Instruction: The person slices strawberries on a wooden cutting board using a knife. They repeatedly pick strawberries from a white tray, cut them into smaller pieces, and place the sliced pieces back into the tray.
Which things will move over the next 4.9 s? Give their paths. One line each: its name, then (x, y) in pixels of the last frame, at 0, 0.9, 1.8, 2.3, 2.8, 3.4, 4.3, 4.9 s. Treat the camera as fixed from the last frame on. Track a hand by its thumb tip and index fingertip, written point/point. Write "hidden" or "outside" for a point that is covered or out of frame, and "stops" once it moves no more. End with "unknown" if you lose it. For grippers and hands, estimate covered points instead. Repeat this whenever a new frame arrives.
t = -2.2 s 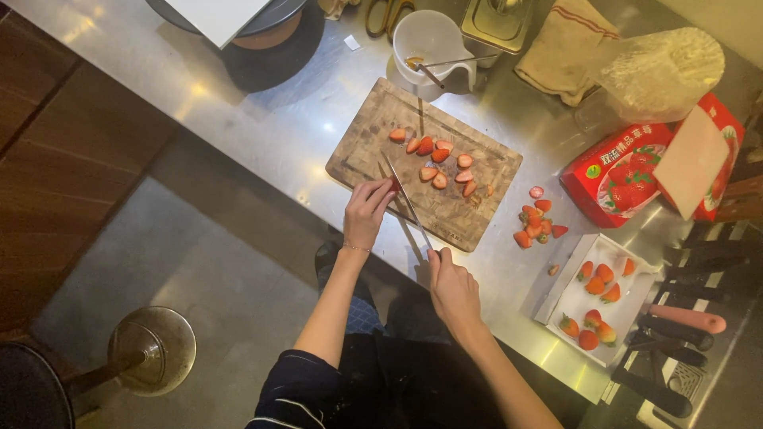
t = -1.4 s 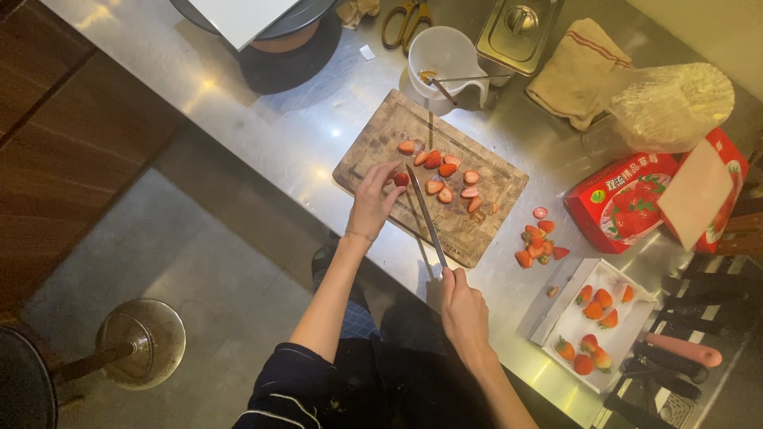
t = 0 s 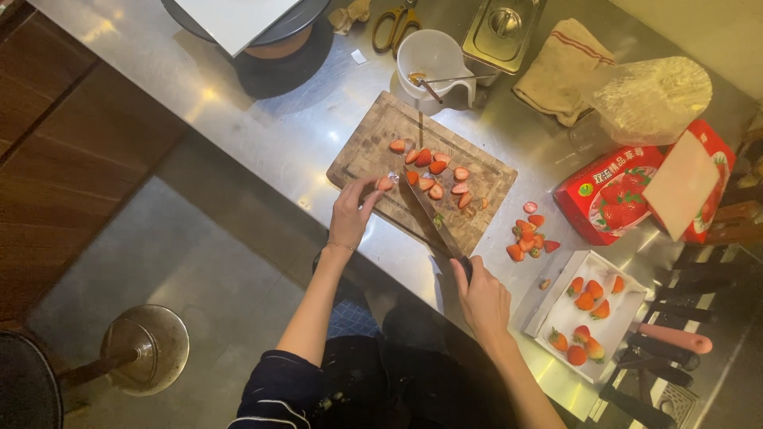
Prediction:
kitchen knife with black handle: (435, 224) (573, 299) (695, 377) (673, 355) (589, 310) (448, 252) (459, 254) (450, 247)
red strawberry: (584, 302) (584, 302) (584, 302) (587, 299) (545, 260) (436, 229) (426, 209) (427, 208)
left hand: (384, 193)/(378, 180) (401, 165)/(404, 161) (591, 244)/(599, 230) (571, 294)/(590, 291) (535, 266)/(539, 250) (432, 234)/(433, 222) (425, 216)/(426, 201) (422, 218)/(424, 208)
right hand: (455, 262)/(467, 273) (572, 338)/(594, 348) (680, 413)/(656, 416) (654, 404)/(631, 406) (603, 369)/(569, 377) (475, 292)/(473, 304) (487, 309)/(484, 320) (477, 300)/(481, 310)

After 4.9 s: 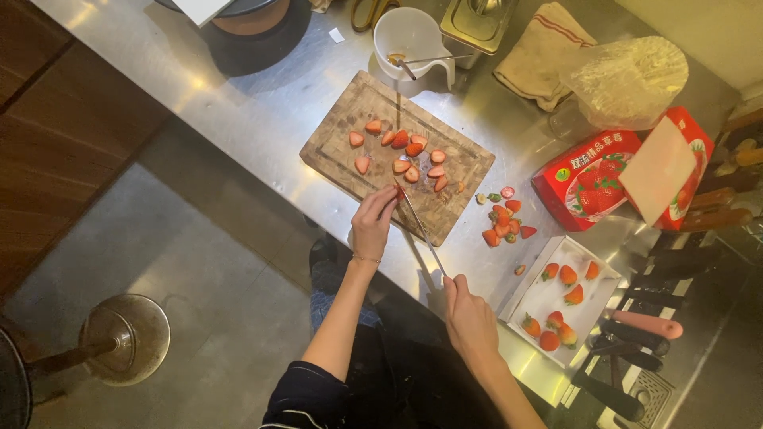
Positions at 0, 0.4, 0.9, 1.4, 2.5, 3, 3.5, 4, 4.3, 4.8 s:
kitchen knife with black handle: (422, 231) (416, 222) (456, 253) (475, 266) (527, 263) (618, 317) (625, 315) (635, 353) (620, 337) (540, 271)
red strawberry: (398, 191) (402, 189) (417, 214) (426, 235) (398, 186) stops
red strawberry: (550, 272) (550, 272) (550, 272) (550, 272) (550, 272) (550, 272) (550, 272) (550, 266) (544, 264) (470, 228)
left hand: (394, 201)/(396, 191) (399, 198)/(399, 189) (403, 216)/(428, 210) (424, 235)/(436, 228) (477, 188)/(480, 176) (370, 176)/(373, 137) (420, 187)/(421, 159) (551, 268)/(566, 262) (536, 265)/(548, 257) (482, 236)/(473, 218)
right hand: (447, 284)/(452, 295) (438, 262)/(442, 275) (472, 291)/(501, 291) (491, 305)/(529, 314) (534, 313)/(536, 320) (595, 368)/(598, 376) (600, 366)/(599, 371) (609, 385)/(588, 384) (609, 388)/(576, 383) (545, 328)/(525, 338)

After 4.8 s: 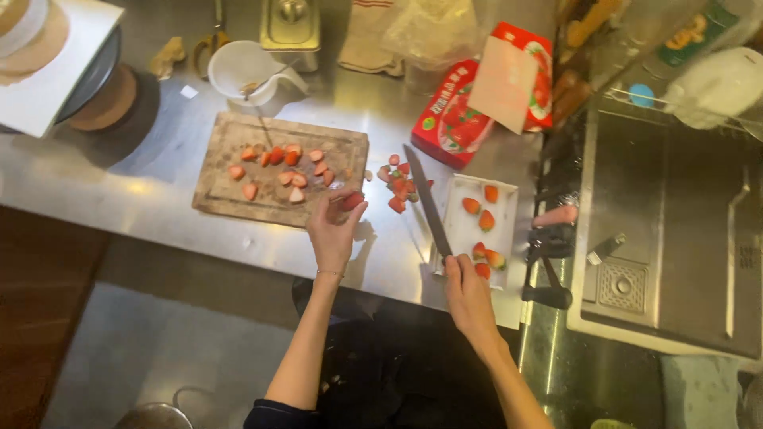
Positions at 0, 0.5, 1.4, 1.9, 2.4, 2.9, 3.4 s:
kitchen knife with black handle: (432, 211) (325, 221) (307, 216) (315, 221) (306, 223) (319, 234) (377, 189)
red strawberry: (352, 201) (297, 214) (291, 218) (265, 198) (271, 197) (270, 197) (256, 198)
left hand: (368, 203)/(353, 192) (305, 222)/(298, 212) (299, 224)/(294, 211) (273, 204)/(262, 188) (274, 205)/(269, 195) (268, 204)/(264, 193) (259, 210)/(251, 197)
right hand: (452, 258)/(447, 275) (353, 251)/(368, 261) (335, 246)/(355, 253) (349, 261)/(363, 270) (333, 259)/(352, 265) (353, 273)/(365, 285) (386, 237)/(401, 232)

